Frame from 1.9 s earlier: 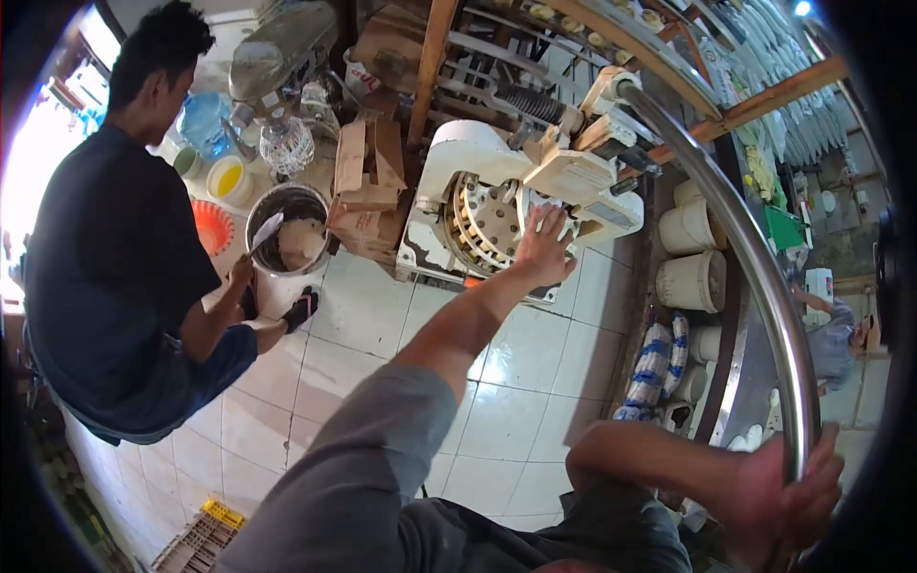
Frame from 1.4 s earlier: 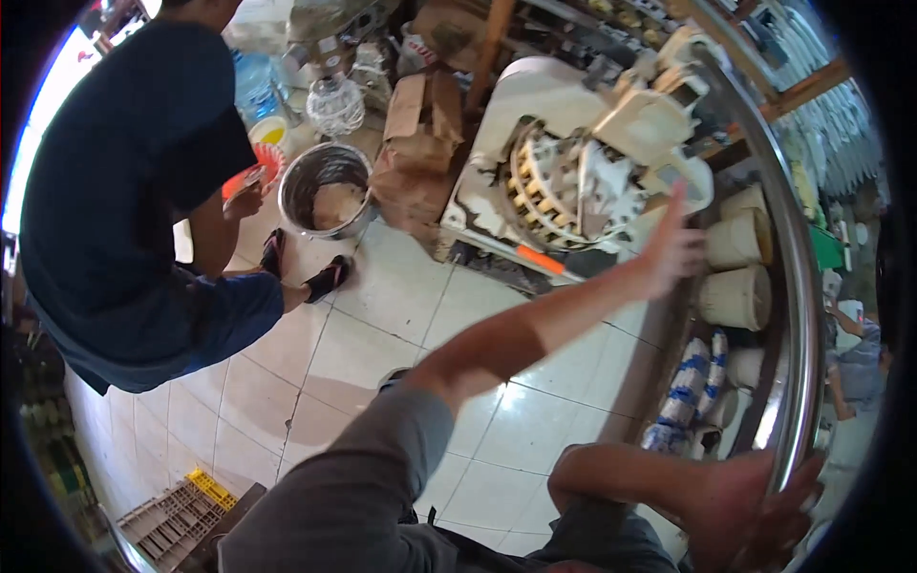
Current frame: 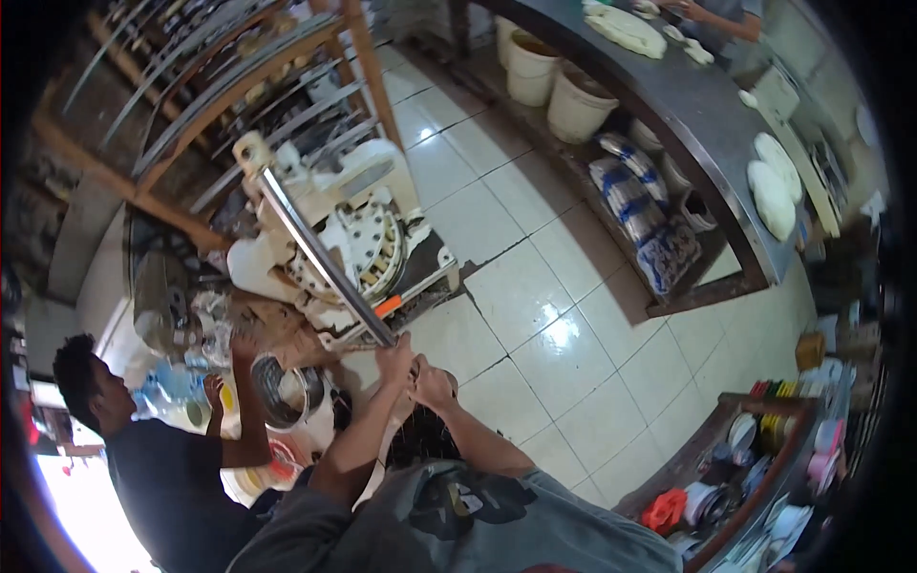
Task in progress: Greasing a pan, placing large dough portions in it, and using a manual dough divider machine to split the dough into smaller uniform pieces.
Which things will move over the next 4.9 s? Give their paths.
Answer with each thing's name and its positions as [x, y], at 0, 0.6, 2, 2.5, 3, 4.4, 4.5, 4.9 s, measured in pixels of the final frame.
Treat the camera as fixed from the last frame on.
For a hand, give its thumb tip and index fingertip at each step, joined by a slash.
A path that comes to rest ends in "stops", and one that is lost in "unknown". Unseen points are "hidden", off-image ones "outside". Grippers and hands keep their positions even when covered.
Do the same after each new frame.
steel lever of dough divider: [330, 268] [326, 273] [319, 287] [179, 77] [199, 74] hidden hidden hidden
round metal pan with orange handle: [375, 292] [375, 292] [375, 292] [375, 292] [375, 292] [628, 221] [661, 171] [711, 55]
round slab of divided dough: hidden hidden hidden hidden hidden [611, 240] [643, 192] hidden
left hand: [399, 330]/[399, 343] [375, 331]/[378, 337] [396, 385]/[357, 371] outside [182, 111]/[163, 106] [569, 151]/[590, 181] [591, 106]/[612, 133] [661, 46]/[662, 56]
right hand: [407, 381]/[417, 363] [392, 368]/[400, 355] [375, 475]/[385, 449] unknown

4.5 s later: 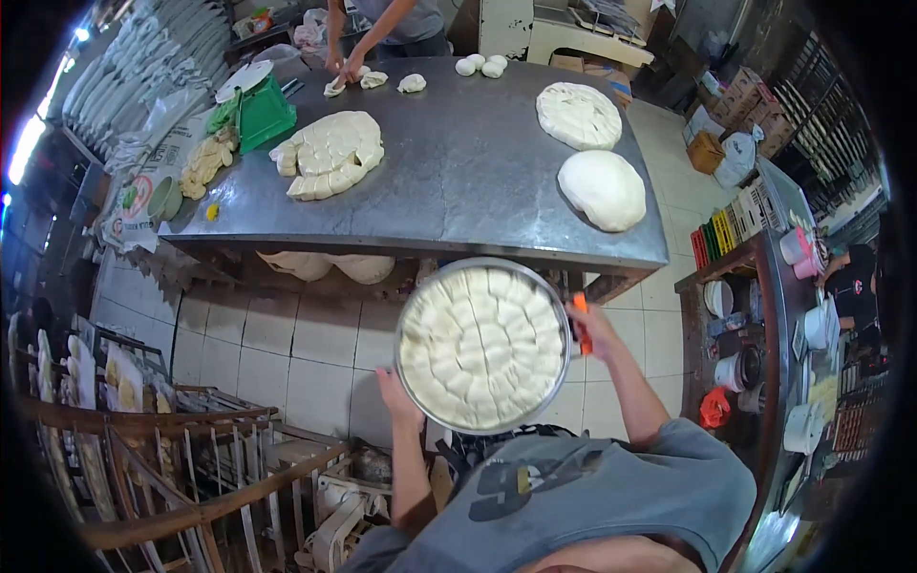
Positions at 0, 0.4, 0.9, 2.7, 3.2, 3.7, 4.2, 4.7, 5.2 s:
round metal pan with orange handle: [483, 345] [424, 124] [443, 132] [538, 91] [494, 211] [480, 203] stops
round slab of divided dough: [481, 348] hidden hidden [436, 126] stops
large round dough portion: [602, 189] [602, 189] [602, 189] [602, 189] [602, 189] [600, 185] [592, 205] [643, 218] [495, 161]
left hand: [376, 367]/[413, 348] [366, 176]/[376, 172] [380, 158]/[401, 169] [400, 162]/[407, 168] [438, 196]/[431, 189] [549, 161]/[535, 154] [578, 158]/[576, 173] [647, 209]/[633, 225] [552, 200]/[534, 180]
right hand: [569, 305]/[572, 319] [396, 115]/[406, 118] [413, 194]/[433, 192] [551, 112]/[556, 128] [584, 233]/[571, 242] [621, 186]/[635, 179] [603, 158]/[599, 171] [657, 203]/[634, 202] [563, 167]/[538, 146]

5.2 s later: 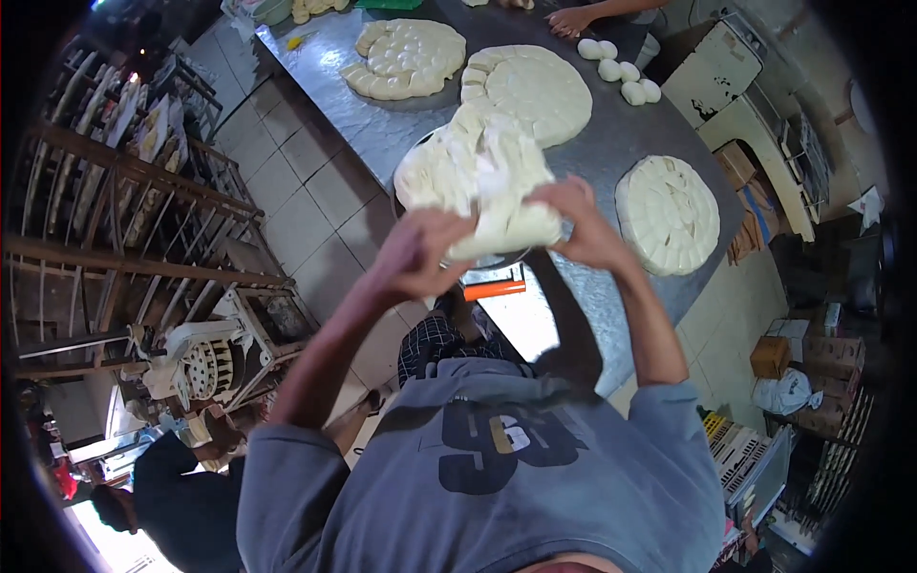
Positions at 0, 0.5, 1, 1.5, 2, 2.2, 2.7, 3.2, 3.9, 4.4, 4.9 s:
round metal pan with orange handle: [470, 215] [470, 215] [470, 215] [470, 215] [480, 203] [487, 224] [539, 318] [385, 386] [270, 385] [243, 388] [233, 387]
large round dough portion: [477, 179] [469, 195] [472, 194] [477, 187] [475, 186] [485, 222] [539, 318] [391, 385] [277, 383] hidden hidden
left hand: [470, 270]/[473, 234] [487, 127]/[488, 123] [491, 169]/[498, 145] [474, 209]/[483, 181] [451, 131]/[456, 123] [454, 164]/[456, 163] [472, 318]/[482, 311] [341, 415]/[362, 394] [253, 406]/[258, 403] [319, 499]/[329, 499] [283, 493]/[293, 491]
right hand: [545, 248]/[533, 203] [474, 157]/[483, 163] [493, 171]/[499, 170] [493, 203]/[500, 177] [463, 206]/[474, 183] [564, 267]/[572, 259] [643, 295]/[625, 312] [431, 304]/[450, 324] [331, 379]/[326, 387] [268, 392]/[270, 400] unknown

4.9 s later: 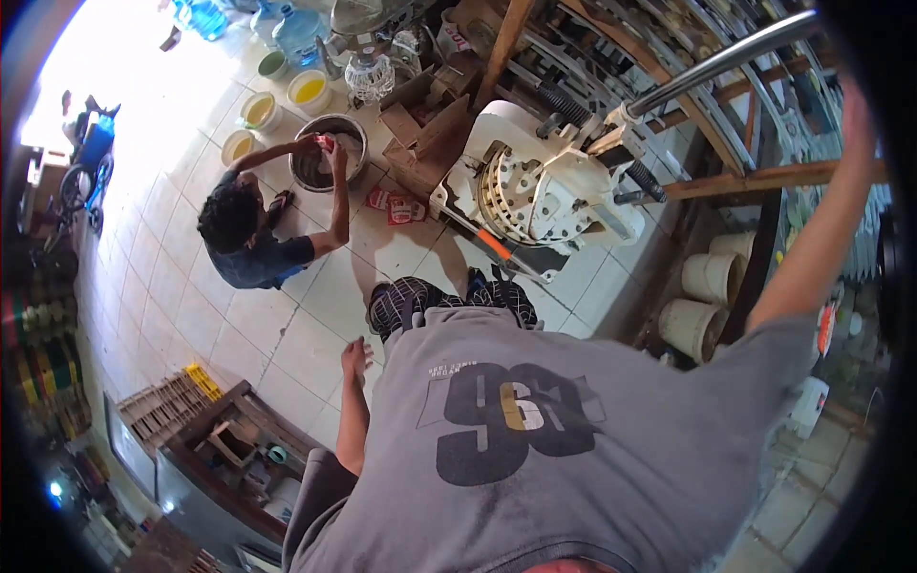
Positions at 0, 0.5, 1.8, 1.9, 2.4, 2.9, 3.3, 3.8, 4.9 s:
steel lever of dough divider: [731, 60] [758, 216] [716, 260] [721, 285] [701, 286] [649, 283] [570, 238] [497, 216] [491, 145]
left hand: [361, 337]/[364, 343] [385, 245]/[390, 201] [562, 432]/[595, 418] [564, 328]/[587, 311] [566, 253]/[570, 228] [585, 277]/[572, 284] [539, 324]/[531, 316] [489, 305]/[477, 309] [495, 247]/[480, 260]

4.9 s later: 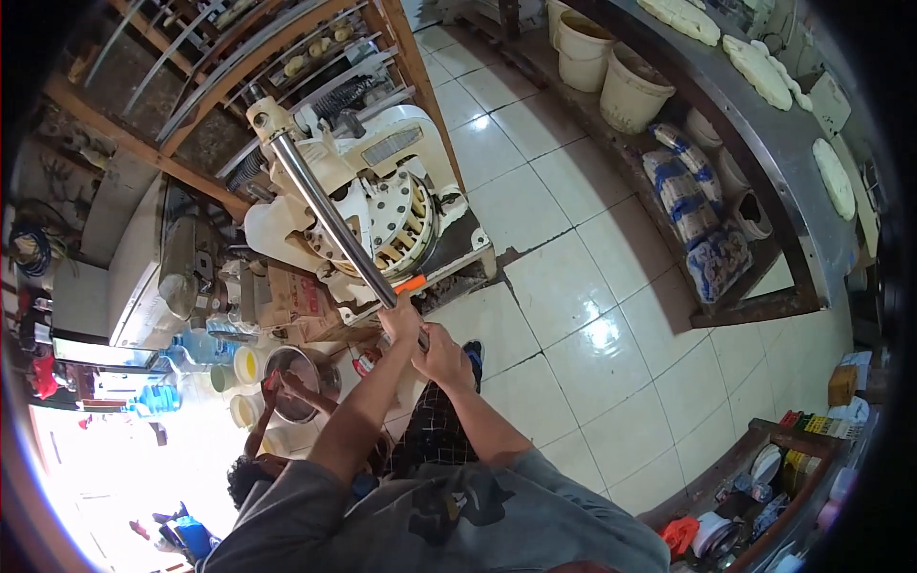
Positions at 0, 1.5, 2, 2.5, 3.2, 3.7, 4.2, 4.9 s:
steel lever of dough divider: [341, 236] [290, 190] [251, 34] [192, 84] [192, 84] hidden hidden hidden
round metal pan with orange handle: [401, 269] [401, 269] [401, 269] [401, 269] [442, 311] [649, 292] [824, 152] [789, 180]
large round dough portion: hidden hidden hidden hidden [442, 323] [634, 302] hidden hidden
left hand: [404, 290]/[412, 313] [187, 197]/[193, 158] unknown
right hand: [414, 347]/[426, 331] [88, 312]/[50, 234] [432, 122]/[464, 111] [420, 310]/[421, 317] [499, 277]/[508, 278] [718, 309]/[713, 328] [803, 114]/[808, 127] [746, 133]/[748, 151]

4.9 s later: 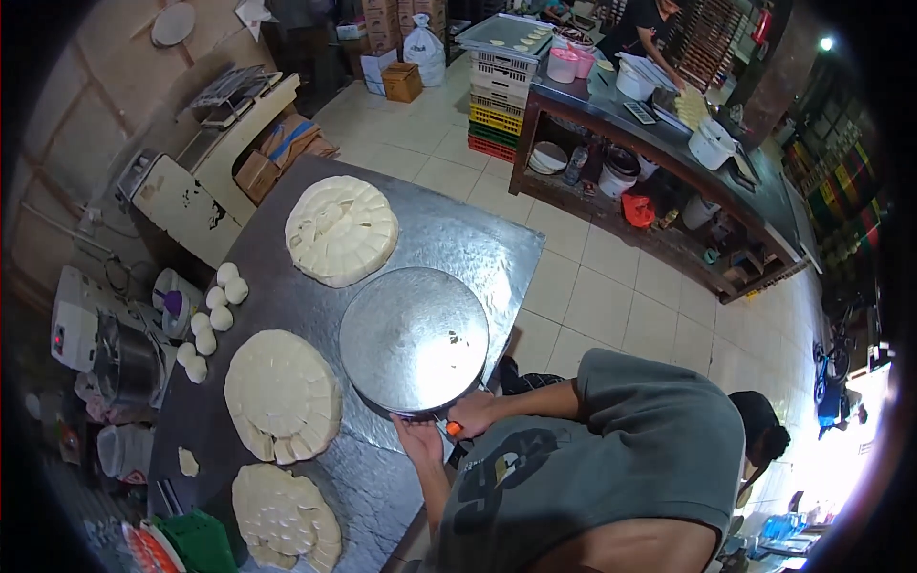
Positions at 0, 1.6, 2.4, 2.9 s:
round metal pan with orange handle: [414, 340] [411, 270] [481, 122] [661, 269]
left hand: [387, 418]/[404, 404] [419, 349]/[390, 339] [464, 282]/[439, 261] [528, 290]/[518, 274]
right hand: [459, 441]/[464, 426] [414, 346]/[411, 323] [517, 63]/[517, 77] [695, 297]/[690, 290]

